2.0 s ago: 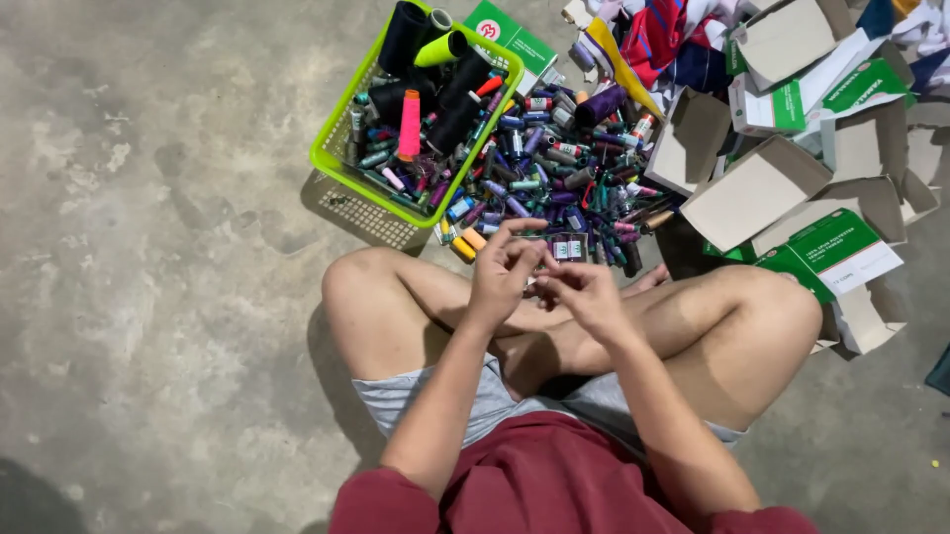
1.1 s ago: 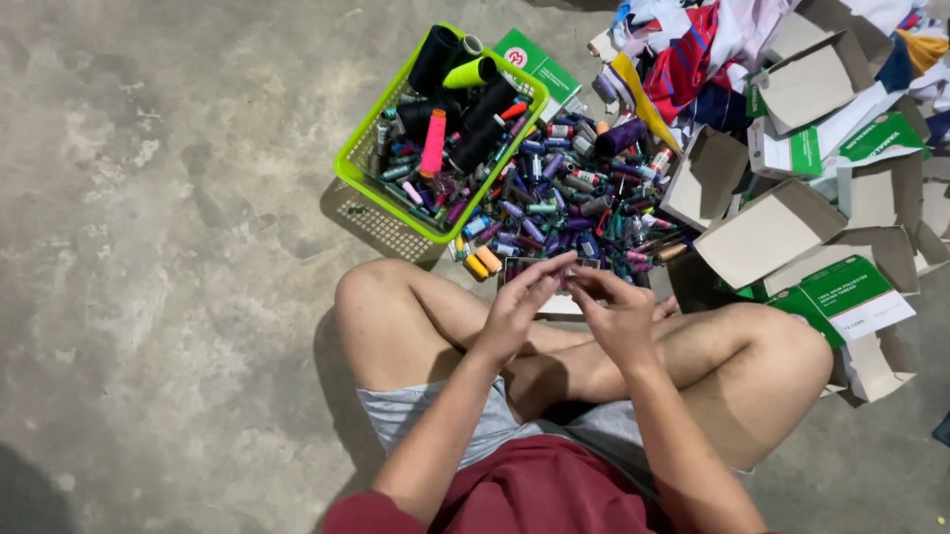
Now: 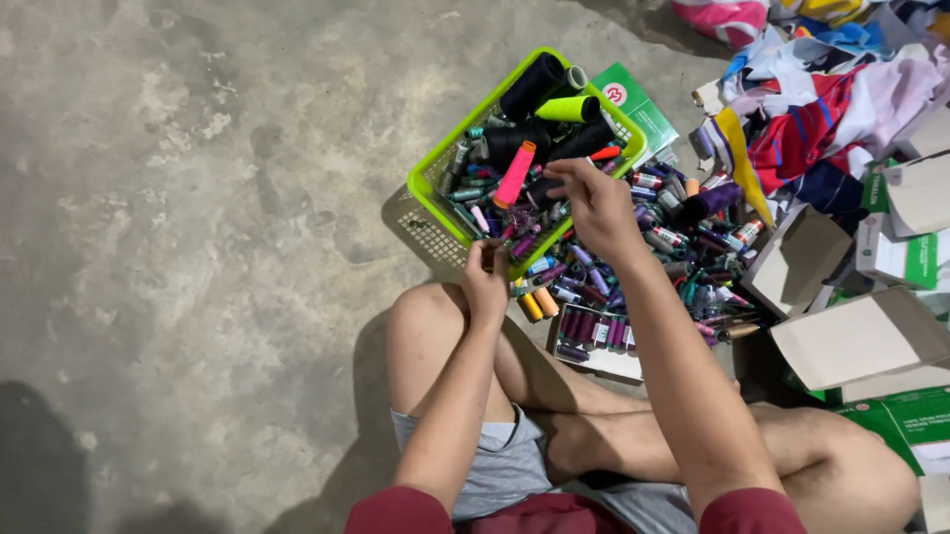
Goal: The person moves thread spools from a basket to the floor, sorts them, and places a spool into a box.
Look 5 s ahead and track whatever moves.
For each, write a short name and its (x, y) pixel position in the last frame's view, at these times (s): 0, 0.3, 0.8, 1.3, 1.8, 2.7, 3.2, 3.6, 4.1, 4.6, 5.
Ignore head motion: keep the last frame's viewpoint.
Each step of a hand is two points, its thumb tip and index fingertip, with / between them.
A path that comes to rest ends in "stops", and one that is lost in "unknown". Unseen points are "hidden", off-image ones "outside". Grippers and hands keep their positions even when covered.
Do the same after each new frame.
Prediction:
neon pink thread cone: (515, 174) (515, 174) (515, 174) (515, 173) (530, 229) (510, 236) stops
black thread cone: (564, 172) (564, 172) (564, 172) (564, 172) (564, 172) (535, 201) (522, 210) stops
large black thread cone: (506, 145) (506, 145) (506, 145) (506, 145) (506, 145) (506, 145) (478, 154) (487, 159) (490, 155) (498, 153) (512, 154)
plum purple thread spool: hidden hidden hidden hidden hidden hidden hidden hidden hidden (561, 183) (579, 191)
left hand: (500, 247)/(501, 244) (502, 248)/(503, 245) (489, 239)/(476, 231) (522, 200)/(492, 174) (509, 225)/(525, 217) (512, 168)/(481, 119) (450, 157)/(444, 142) (463, 160)/(455, 151) (467, 157)/(460, 150) (479, 160)/(471, 152) (493, 175)/(487, 159)
right hand: (571, 179)/(548, 168) (545, 210)/(548, 183) (537, 264)/(528, 246) (532, 263)/(522, 249) (530, 263)/(526, 248) (555, 214)/(562, 192) (563, 195)/(558, 192) (533, 181)/(550, 179) (532, 183)/(548, 183) (555, 180)/(562, 179) (588, 198)/(591, 189)

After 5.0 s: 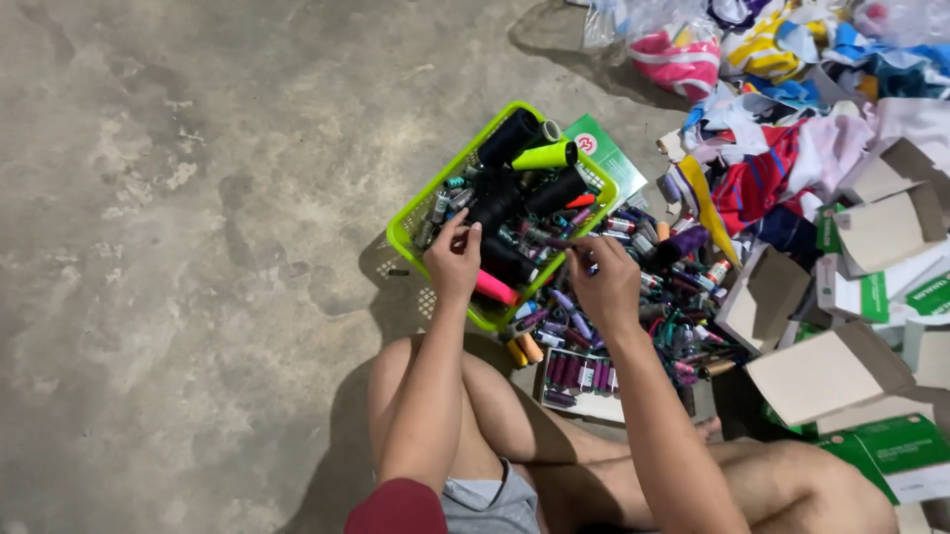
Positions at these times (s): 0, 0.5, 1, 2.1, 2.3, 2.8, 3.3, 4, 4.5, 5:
plum purple thread spool: (561, 245) (587, 318) (688, 394) (617, 368) (611, 358) (592, 355) (667, 414) (705, 471) (711, 488) (717, 449)
black and red thread snips: hidden hidden hidden (674, 338) (658, 321) (712, 312) (725, 430) (773, 507) (777, 517) (776, 500)
left hand: (474, 228)/(467, 212) (568, 313)/(582, 296) (658, 396)/(665, 390) (612, 366)/(615, 356) (601, 352)/(605, 345) (608, 355)/(610, 347) (672, 438)/(673, 417) (646, 459)/(666, 428) (674, 493)/(711, 483) (687, 503)/(704, 507)
right hand: (570, 251)/(573, 243) (610, 328)/(609, 314) (710, 411)/(717, 395) (691, 344)/(690, 338) (674, 311)/(683, 312) (701, 320)/(701, 322) (675, 422)/(687, 388) (709, 474)/(725, 457) (714, 488)/(722, 469) (722, 461)/(734, 445)

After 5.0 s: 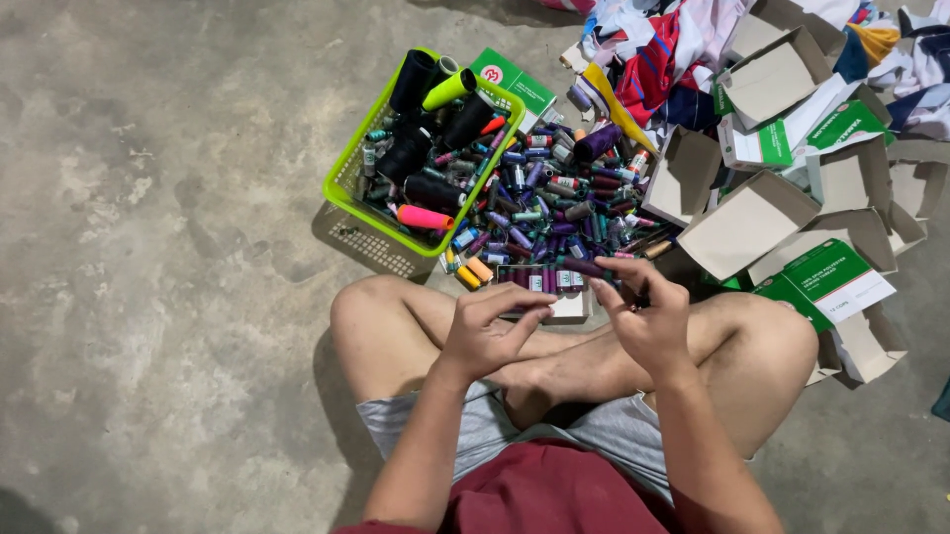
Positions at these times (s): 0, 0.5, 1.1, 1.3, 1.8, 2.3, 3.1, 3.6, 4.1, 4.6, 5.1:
plum purple thread spool: (583, 267) (580, 274) (581, 270) (577, 271) (570, 271) (563, 271) (546, 263) (556, 271) (563, 277) stops
black and red thread snips: (635, 294) (645, 293) (639, 283) (639, 282) (614, 298) (605, 307) (622, 297) (590, 296) (583, 294) stops
left hand: (550, 305)/(558, 301) (564, 300)/(559, 252) (562, 298)/(570, 289) (548, 317)/(562, 278) (556, 284)/(548, 258) (556, 293)/(556, 254) (547, 288)/(546, 249) (561, 298)/(560, 253) (566, 306)/(568, 260) stops
right hand: (592, 278)/(593, 258) (590, 285)/(590, 264) (611, 265)/(595, 285) (607, 265)/(590, 285) (600, 264)/(582, 287) (593, 259)/(578, 286) (606, 290)/(607, 277) (588, 307)/(597, 297) (581, 311)/(601, 308) stops

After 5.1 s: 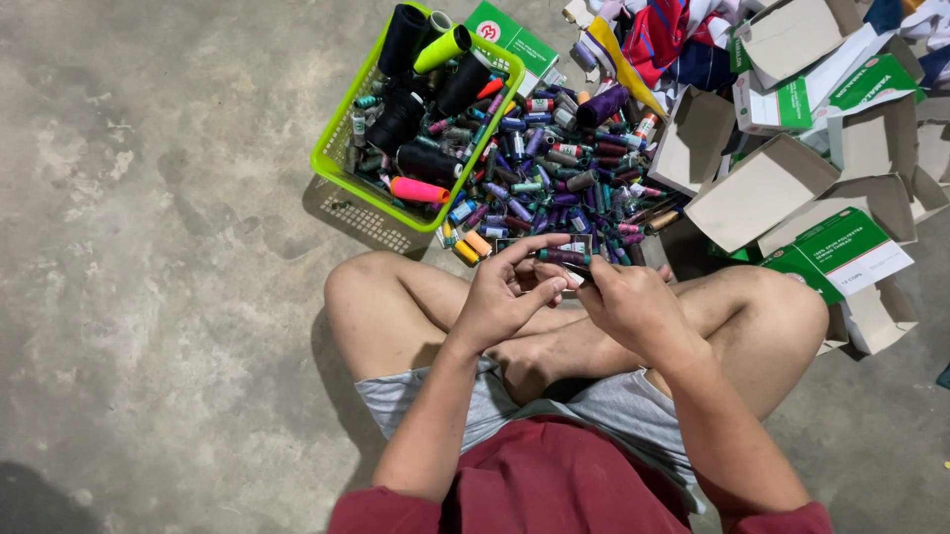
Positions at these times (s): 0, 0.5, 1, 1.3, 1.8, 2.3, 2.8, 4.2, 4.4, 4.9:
plum purple thread spool: (561, 255) (551, 250) (556, 237) (552, 278) stops
black and red thread snips: (582, 271) (624, 264) (606, 240) (578, 264) (604, 247) (612, 235) (605, 231) hidden hidden hidden
left hand: (564, 281)/(567, 234) (552, 276)/(555, 231) (536, 266)/(521, 206) (514, 253)/(510, 233) (516, 245)/(513, 245) (505, 243)/(511, 236) (512, 263)/(518, 256) (560, 251)/(562, 244) (568, 271)/(575, 266) (519, 282)/(516, 274)
right hand: (586, 289)/(599, 284) (589, 270)/(592, 250) (580, 243)/(579, 238) (565, 276)/(573, 278) (593, 248)/(604, 230) (589, 241)/(638, 199) (593, 242)/(596, 230) (564, 256)/(557, 248) (574, 263)/(565, 261) (619, 263)/(620, 232)

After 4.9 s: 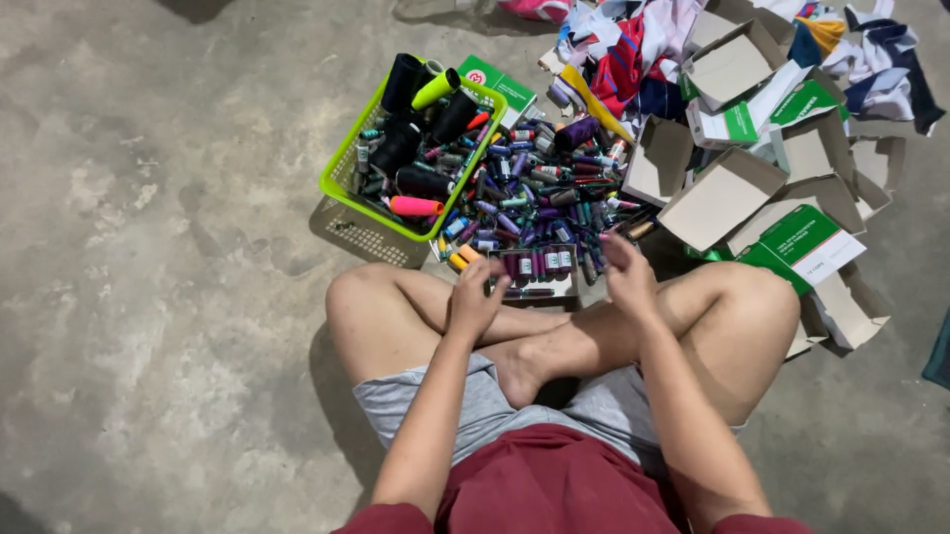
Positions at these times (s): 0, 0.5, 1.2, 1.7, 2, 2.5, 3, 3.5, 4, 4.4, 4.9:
violet thread spool: hidden hidden hidden hidden hidden hidden hidden hidden (553, 210) (562, 219) (585, 222)
left hand: (507, 278)/(504, 272) (625, 309)/(618, 252) (489, 250)/(483, 249) (492, 261)/(489, 262) (494, 257)/(489, 256) (498, 243)/(499, 245) (521, 234)/(525, 227) (547, 239)/(533, 238) (544, 219)/(546, 207) (556, 225)/(561, 212) (518, 238)/(507, 231)
right hand: (599, 264)/(598, 235) (612, 253)/(570, 253) (614, 219)/(611, 218) (577, 269)/(579, 264) (595, 249)/(592, 251) (647, 193)/(644, 196) (607, 203)/(607, 204) (596, 207)/(596, 208) (601, 205)/(600, 204) (578, 223)/(571, 212) (592, 224)/(592, 216)

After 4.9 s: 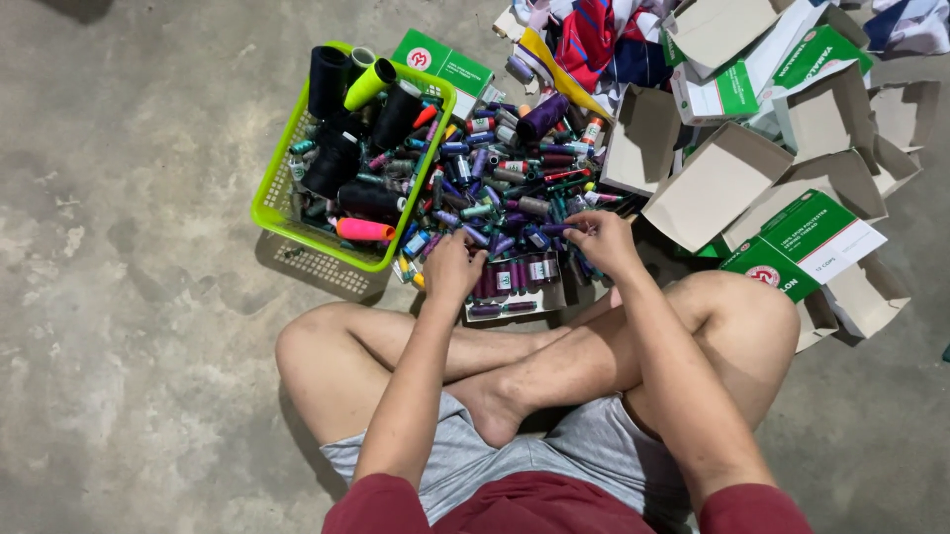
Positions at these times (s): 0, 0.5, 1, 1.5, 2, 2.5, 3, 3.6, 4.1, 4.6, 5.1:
violet thread spool: (558, 228) (578, 219) hidden hidden hidden hidden hidden hidden hidden hidden hidden
left hand: (483, 255)/(471, 247) (490, 260)/(483, 252) (482, 255)/(488, 242) (505, 217)/(503, 203) (502, 214)/(492, 205) (488, 232)/(480, 230) (502, 218)/(485, 184) (546, 177)/(535, 164) (548, 196)/(549, 191) (535, 176)/(528, 146) (477, 175)/(453, 141)
right hand: (566, 231)/(565, 220) (570, 228)/(574, 214) (570, 228)/(573, 214) (572, 223)/(578, 201) (573, 220)/(580, 201) (574, 222)/(577, 207) (574, 220)/(576, 206) (583, 211)/(586, 199) (578, 210)/(594, 168) (582, 206)/(580, 205) (577, 203)/(578, 203)

